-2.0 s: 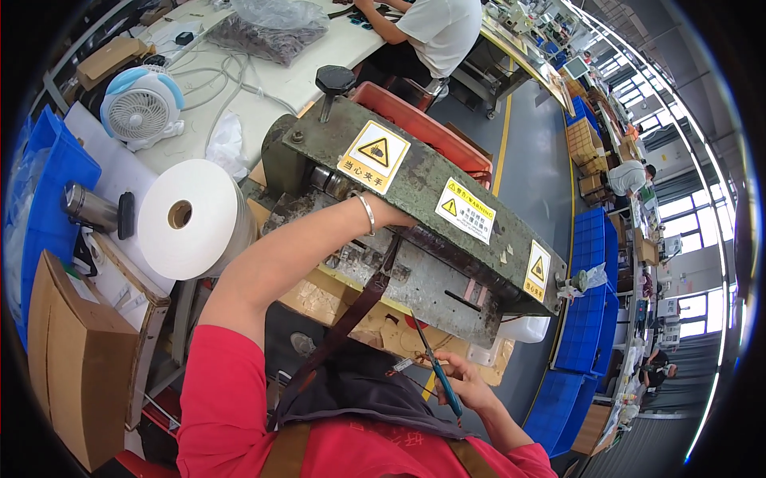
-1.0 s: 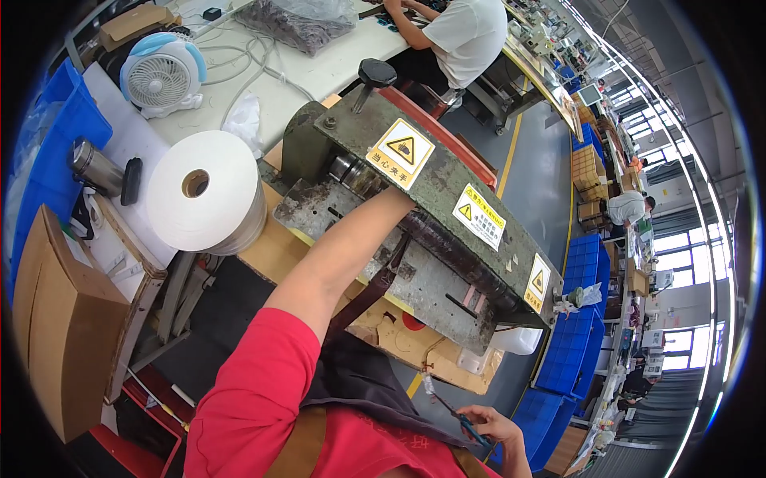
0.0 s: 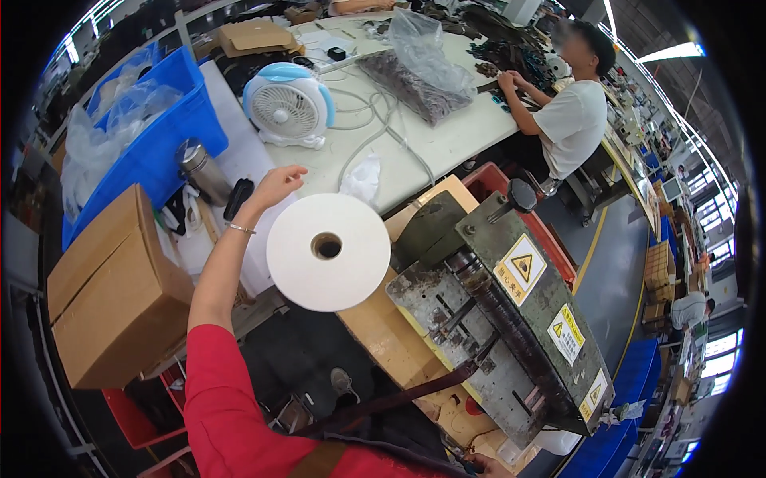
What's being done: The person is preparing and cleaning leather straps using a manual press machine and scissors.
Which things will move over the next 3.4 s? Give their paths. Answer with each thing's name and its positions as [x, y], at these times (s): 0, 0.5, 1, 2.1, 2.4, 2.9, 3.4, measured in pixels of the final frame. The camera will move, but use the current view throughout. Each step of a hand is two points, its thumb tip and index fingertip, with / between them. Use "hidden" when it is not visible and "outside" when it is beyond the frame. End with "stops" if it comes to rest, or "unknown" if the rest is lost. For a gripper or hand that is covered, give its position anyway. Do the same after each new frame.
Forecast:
teal-handled scissors: [462, 459] [464, 460] [467, 461] [456, 471] stops
white wiping cloth: [361, 178] [361, 178] [299, 155] [488, 325] [490, 326] [487, 337] [488, 344]
left hand: [299, 179]/[304, 170] [340, 210]/[357, 186] [263, 137]/[263, 133] [519, 322]/[531, 317] [527, 321]/[535, 310] [500, 334]/[507, 316] [515, 348]/[528, 321]
right hand: [469, 474]/[463, 458] [471, 473]/[467, 460] [459, 469]/[460, 457] [449, 472]/[446, 458] [449, 475]/[447, 461] outside/[446, 463] [447, 473]/[450, 458]

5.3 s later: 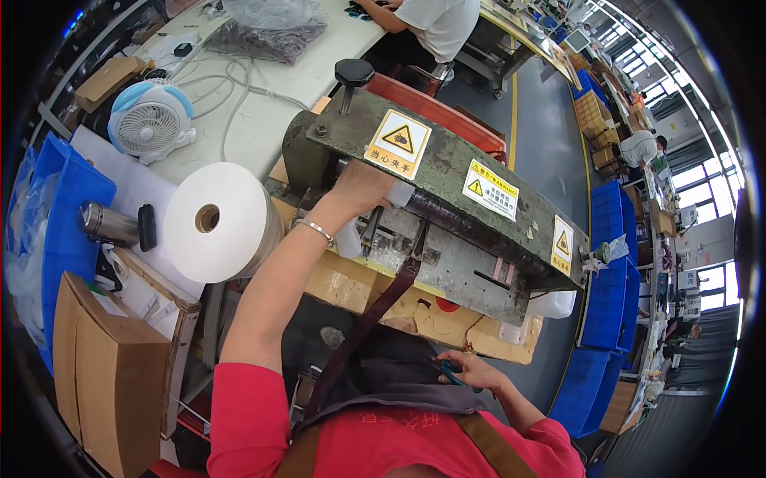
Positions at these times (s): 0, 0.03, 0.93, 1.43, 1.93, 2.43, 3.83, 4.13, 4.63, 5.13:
teal-handled scissors: [446, 369] [447, 370] [451, 370] [436, 361] [444, 357] [448, 352] [425, 356] [422, 357] [419, 364] [381, 355]
white wiping cloth: [373, 210] [372, 209] [380, 213] [292, 313] [137, 193] [191, 172] [187, 182] stops
left hand: [387, 204]/[393, 167] [386, 203]/[393, 166] [398, 203]/[400, 190] [229, 217]/[267, 237] [121, 184]/[110, 196] [191, 171]/[180, 165] [313, 409]/[312, 410] [289, 398]/[281, 402] [313, 389]/[313, 391] [302, 358]/[305, 360]
right hand: [440, 381]/[438, 360] [440, 381]/[440, 361] [444, 378]/[442, 360] [428, 372]/[422, 351] [437, 368]/[430, 348] [441, 362]/[434, 346] [430, 369]/[414, 354] [428, 369]/[410, 355] [422, 374]/[401, 362] [370, 367]/[362, 343]

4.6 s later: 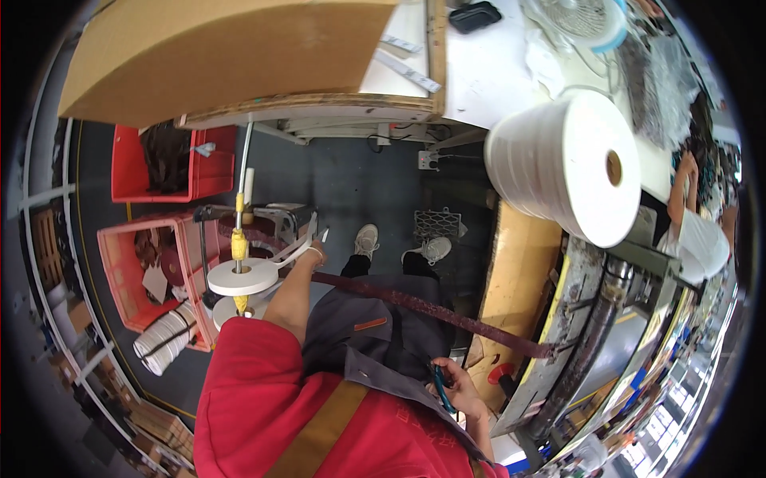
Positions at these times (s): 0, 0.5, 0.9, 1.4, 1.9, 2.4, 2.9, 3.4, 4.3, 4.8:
teal-handled scissors: [439, 382] [453, 356] [485, 331] [498, 367] [473, 411] [479, 414] [479, 411] [482, 413] [480, 407] [475, 401]
dark maroon leather strap: hidden [405, 241] [459, 319] [495, 345] [494, 375] [485, 377] [489, 376] [484, 371] [480, 366] [475, 359]
left hand: [318, 251]/[315, 252] [395, 261]/[391, 262] [441, 335]/[436, 337] [476, 350]/[481, 342] [492, 371]/[493, 371] [485, 375]/[486, 375] [491, 378]/[490, 378] [490, 372]/[485, 372] [487, 368]/[483, 367] [481, 362]/[476, 359]
right hand: [430, 388]/[432, 363] [437, 352]/[458, 332] [475, 331]/[489, 312] [483, 359]/[510, 353] [468, 426]/[470, 393] [472, 424]/[473, 388] [467, 416]/[473, 392] [475, 421]/[477, 390] [476, 406]/[473, 389] [469, 398]/[469, 386]

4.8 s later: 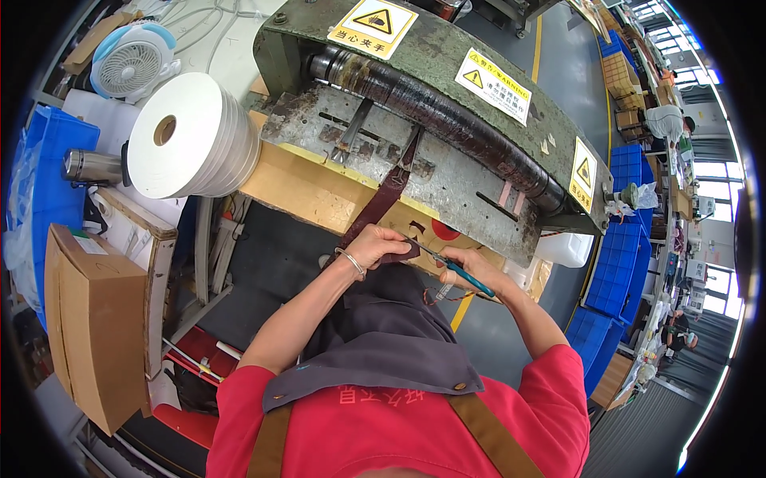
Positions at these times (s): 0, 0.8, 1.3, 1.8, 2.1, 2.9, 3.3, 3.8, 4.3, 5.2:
teal-handled scissors: [456, 269] [436, 280] [435, 283] [438, 276] [438, 274] [411, 237] [418, 249] [424, 238] [410, 209] [366, 196]
dark maroon leather strap: [403, 251] [400, 246] [407, 247] [409, 246] [407, 246] [375, 250] [330, 195] [338, 184] [345, 171] [348, 178]
left hand: [408, 246]/[408, 248] [403, 234]/[405, 242] [411, 238]/[413, 246] [415, 240]/[417, 244] [415, 239]/[416, 243] [361, 256]/[367, 254] [326, 199]/[331, 193] [334, 187]/[338, 186] [340, 170]/[341, 179] [347, 173]/[344, 188]
right hand: [437, 279]/[440, 265] [425, 291]/[424, 277] [423, 283]/[419, 279] [425, 275]/[424, 276] [426, 276]/[426, 275] [388, 243]/[398, 224] [394, 260]/[404, 240] [404, 254]/[410, 228] [405, 199]/[397, 214] [360, 166]/[352, 201]

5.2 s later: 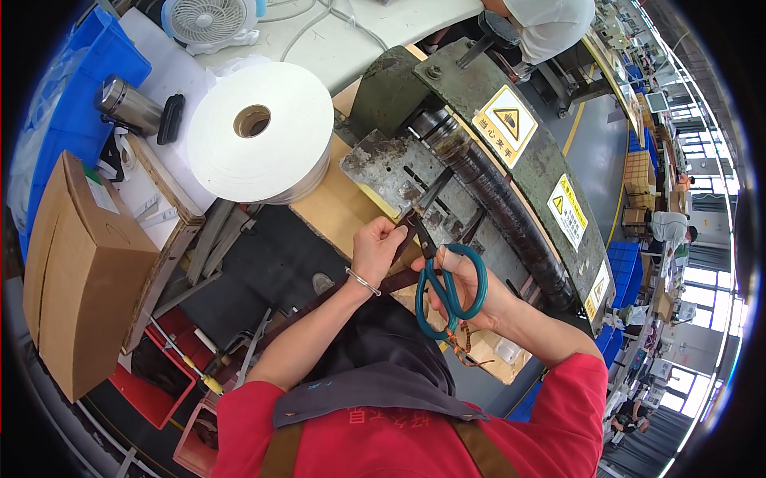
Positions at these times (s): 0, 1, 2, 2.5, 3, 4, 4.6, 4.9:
teal-handled scissors: [436, 270] [424, 268] [422, 268] [451, 258] [447, 254] [449, 259] [451, 252] [448, 251]
right hand: [444, 245]/[416, 266] [436, 255]/[404, 270] [440, 252]/[404, 267] [464, 237]/[432, 261] [458, 234]/[429, 258] [459, 236]/[432, 258] [461, 229]/[433, 253] [457, 235]/[433, 255]

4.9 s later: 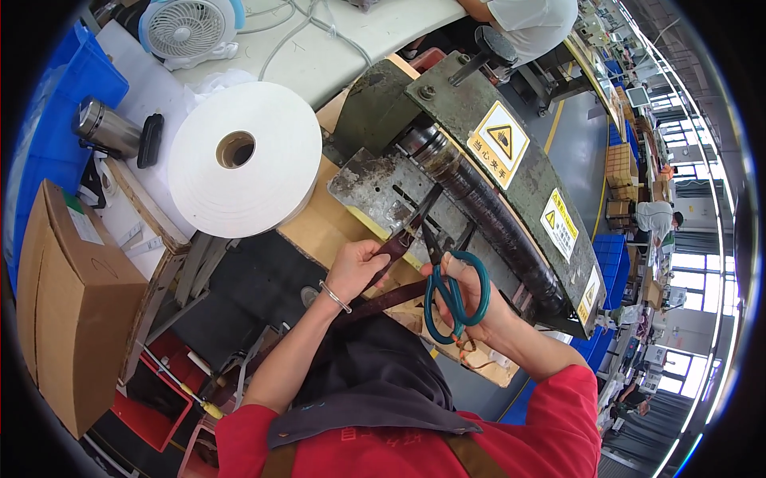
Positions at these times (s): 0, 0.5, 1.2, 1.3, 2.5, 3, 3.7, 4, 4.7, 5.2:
teal-handled scissors: [442, 271] [460, 294] [441, 278] [437, 279] [442, 240] [442, 244] [440, 238] [445, 232] [444, 235] [444, 240]
left hand: [387, 256]/[388, 261] [390, 260]/[392, 260] [392, 251]/[394, 257] [391, 250]/[393, 257] [393, 249]/[394, 256] [392, 249]/[393, 258] [403, 240]/[395, 260] stops
right hand: [450, 256]/[426, 274] [467, 297]/[442, 296] [453, 262]/[421, 277] [450, 263]/[419, 277] [456, 212]/[433, 230] [456, 220]/[434, 242] [453, 214]/[432, 234] [458, 209]/[444, 234] stops

